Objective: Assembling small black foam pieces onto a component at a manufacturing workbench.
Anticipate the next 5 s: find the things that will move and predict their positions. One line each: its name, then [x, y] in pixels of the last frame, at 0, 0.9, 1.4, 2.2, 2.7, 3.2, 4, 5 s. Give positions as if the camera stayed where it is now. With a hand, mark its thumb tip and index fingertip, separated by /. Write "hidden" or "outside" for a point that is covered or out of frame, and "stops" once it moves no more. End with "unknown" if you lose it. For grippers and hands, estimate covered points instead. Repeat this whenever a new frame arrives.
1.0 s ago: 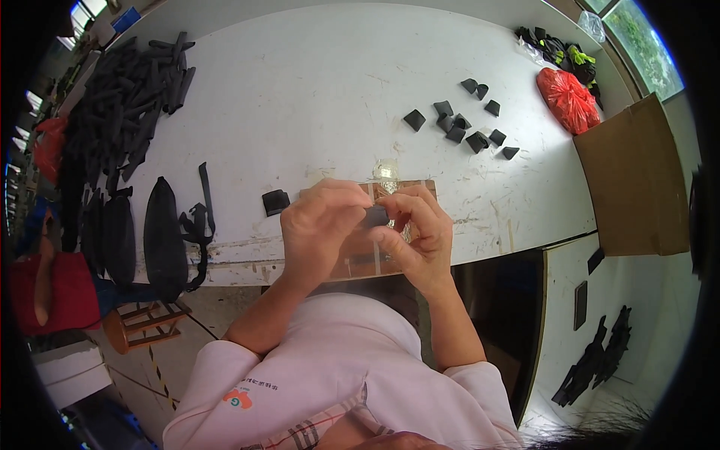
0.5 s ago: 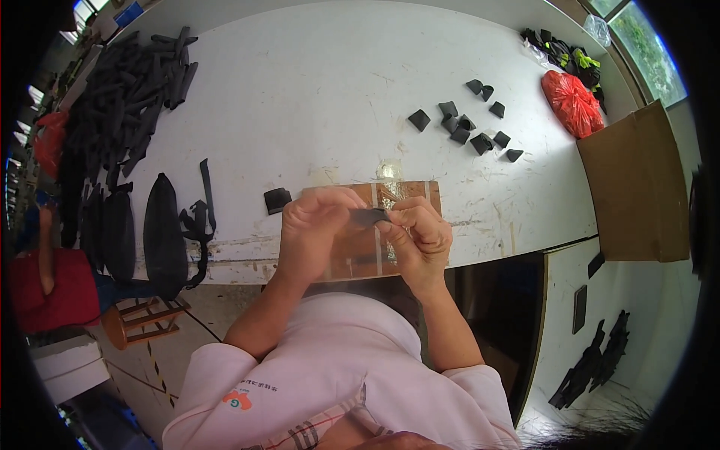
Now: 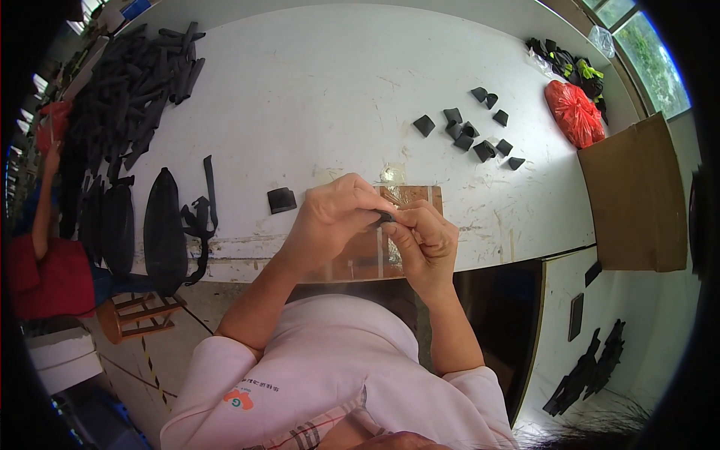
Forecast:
small black foam piece: [384, 218] [436, 201] [479, 135] stops
small black foam piece: [281, 200] [281, 200] [311, 226] [365, 252] [369, 253] [376, 215] [370, 212] [387, 207]
left hand: [377, 217]/[391, 210] [329, 200]/[325, 184] [306, 216]/[302, 215] [357, 256]/[357, 253] [361, 254]/[358, 245] [357, 210]/[369, 199] [340, 198]/[349, 200] [375, 205]/[382, 200]
right hand: [385, 224]/[392, 220] [432, 194]/[426, 201] [348, 250]/[356, 246] [368, 253]/[377, 246] [377, 250]/[375, 248] [397, 193]/[393, 215] [385, 226]/[392, 215] [390, 216]/[394, 213]

